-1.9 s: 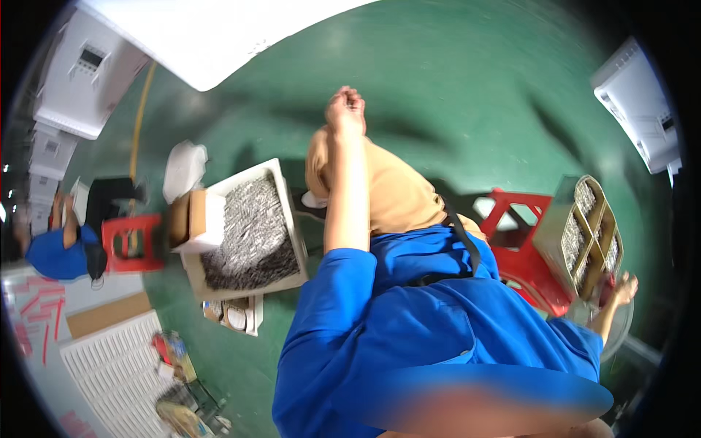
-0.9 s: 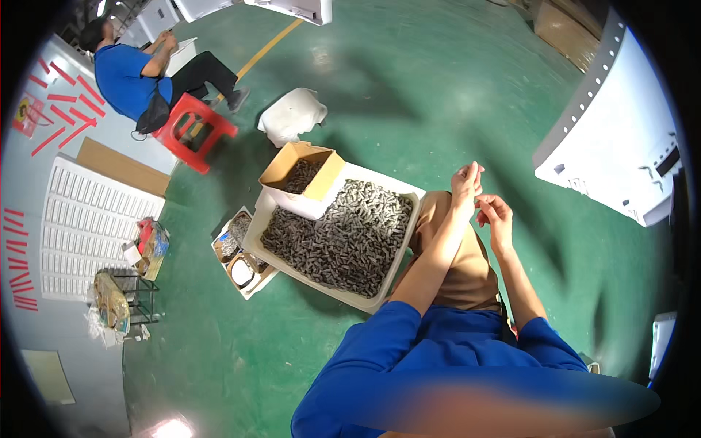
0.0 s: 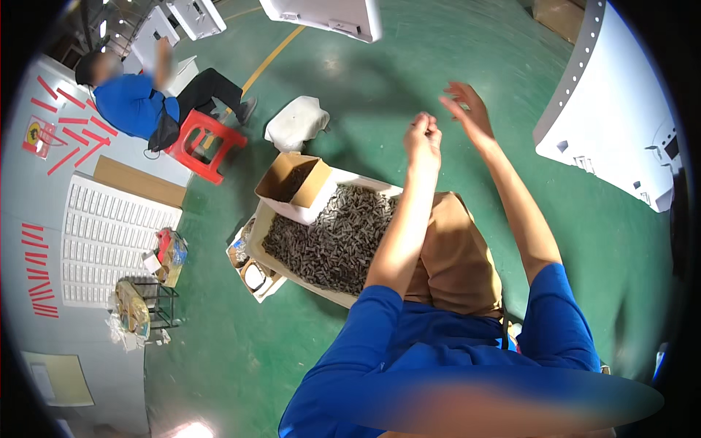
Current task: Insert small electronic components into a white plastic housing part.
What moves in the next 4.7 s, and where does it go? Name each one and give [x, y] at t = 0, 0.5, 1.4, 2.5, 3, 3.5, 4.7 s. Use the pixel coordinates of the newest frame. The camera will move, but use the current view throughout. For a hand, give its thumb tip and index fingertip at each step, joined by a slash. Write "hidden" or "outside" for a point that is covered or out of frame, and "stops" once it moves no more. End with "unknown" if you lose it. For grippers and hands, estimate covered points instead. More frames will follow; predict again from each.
white plastic housing panel: [323, 15] [361, 15] [374, 30] [421, 53] [434, 63] [456, 71] [589, 137]
left hand: [422, 114]/[425, 114] [375, 51]/[373, 49] [386, 68]/[381, 65] [406, 88]/[416, 86] [419, 95]/[421, 90] [442, 97]/[435, 93] [454, 153]/[458, 136]
right hand: [442, 99]/[449, 84] [419, 55]/[418, 54] [422, 92]/[420, 86] [472, 112]/[467, 104] [485, 128]/[478, 122] [490, 138]/[486, 130] [477, 170]/[476, 156]

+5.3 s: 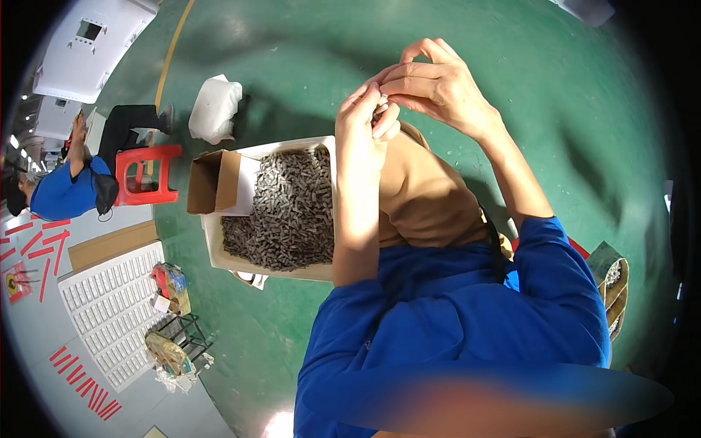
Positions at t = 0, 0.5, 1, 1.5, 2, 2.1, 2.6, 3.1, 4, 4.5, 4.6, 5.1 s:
white plastic housing panel: [584, 10] [584, 10] [584, 10] outside outside outside outside outside [587, 56] [605, 77] [607, 77] hidden
handful of small grey components: [381, 105] [384, 123] [400, 86] [417, 50] [432, 18] [441, 23] [478, 67] [499, 82] [558, 115] [571, 135] [575, 135] [509, 124]
small grey component: hidden [411, 89] [435, 115] [463, 3] outside [502, 2] [525, 34] [546, 37] [596, 104] [609, 122] [607, 115] hidden
left hand: [373, 84]/[396, 73] [367, 98]/[396, 92] [378, 99]/[394, 94] [374, 9]/[386, 0] outside outside/[473, 10] [478, 32]/[506, 50] [494, 41]/[522, 61] [564, 82]/[576, 108] [579, 107]/[586, 139] [585, 105]/[590, 140] [551, 145]/[554, 153]
right hand: [401, 100]/[389, 85] [426, 79]/[421, 76] [436, 122]/[436, 108] [468, 20]/[474, 13] [500, 5]/outside [509, 9]/[513, 5] [528, 39]/[540, 48] [541, 72]/[554, 70] [595, 119]/[602, 115] [607, 132]/[615, 134] [605, 127]/[613, 127] [617, 154]/[625, 151]

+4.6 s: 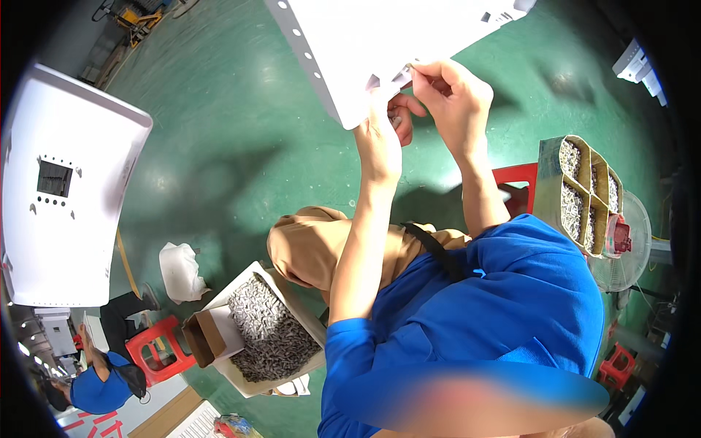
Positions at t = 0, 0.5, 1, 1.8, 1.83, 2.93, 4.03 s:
white plastic housing panel: [378, 38] outside outside hidden hidden hidden hidden
handful of small grey components: [394, 119] [358, 154] [338, 175] hidden hidden [266, 202] [260, 226]
left hand: [379, 87]/[414, 105] [404, 135]/[414, 136] [327, 168]/[333, 152] [303, 159]/[305, 147] [306, 159]/[310, 148] [248, 311]/[243, 313] [248, 302]/[245, 299]
right hand: [416, 78]/[421, 70] [446, 86]/[448, 75] [340, 182]/[333, 174] [323, 154]/[311, 155] [324, 149]/[310, 153] [252, 186]/[252, 202] [244, 207]/[251, 226]

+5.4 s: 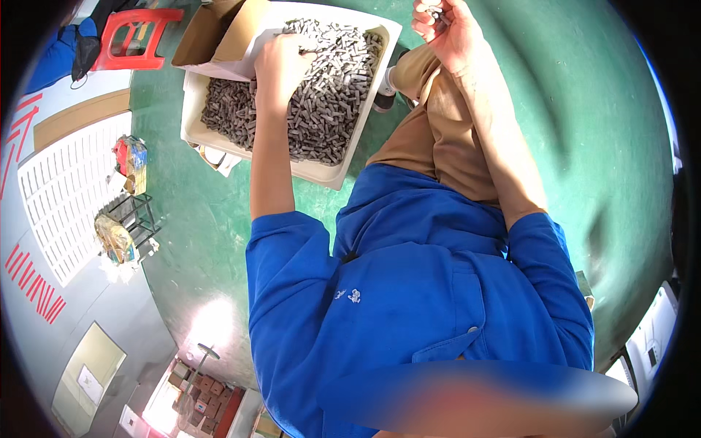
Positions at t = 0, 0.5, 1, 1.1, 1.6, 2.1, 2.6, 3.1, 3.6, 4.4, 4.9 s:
handful of small grey components: hidden hidden [267, 84] [263, 88] [288, 77] [285, 114] [318, 95] [263, 79] [284, 75] [229, 82] [250, 78]
left hand: [313, 50]/[313, 45] [309, 57]/[303, 49] [284, 84]/[276, 75] [282, 87]/[273, 78] [309, 76]/[303, 65] [303, 109]/[302, 103] [330, 90]/[322, 83] [273, 75]/[274, 74] [298, 72]/[287, 68] [216, 82]/[223, 68] [264, 68]/[261, 67]

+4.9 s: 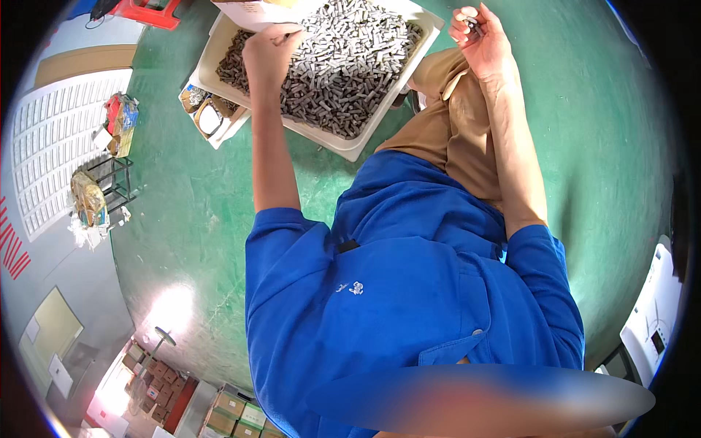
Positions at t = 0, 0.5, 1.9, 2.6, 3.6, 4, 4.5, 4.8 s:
handful of small grey components: [472, 27] [476, 28] [458, 33] [467, 29] stops
handful of small grey components: [282, 38] [257, 38] [297, 56] [305, 36] [303, 57] [292, 56] stops
left hand: [300, 31]/[295, 31] [250, 33]/[264, 27] [310, 55]/[298, 48] [325, 34]/[316, 31] [324, 53]/[323, 48] [281, 43]/[292, 45] [375, 85]/[373, 80] [306, 55]/[300, 48]
right hand: [485, 7]/[469, 15] [482, 9]/[467, 16] [468, 10]/[449, 18] [475, 11]/[459, 20] [472, 7]/[456, 16] [472, 10]/[457, 18] [475, 9]/[458, 18] [478, 10]/[462, 17]

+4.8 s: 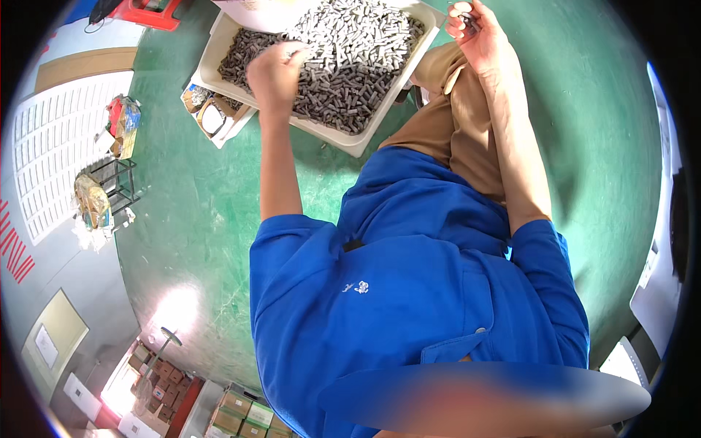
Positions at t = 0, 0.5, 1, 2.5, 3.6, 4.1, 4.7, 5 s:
handful of small grey components: [291, 56] [332, 53] [334, 61] hidden [281, 61] [302, 67] [301, 64] hidden
left hand: [307, 52]/[301, 46] [346, 51]/[339, 43] [348, 63]/[341, 54] [353, 77]/[350, 76] [283, 44]/[297, 45] [316, 61]/[316, 54] [317, 64]/[312, 55] [358, 95]/[366, 82]

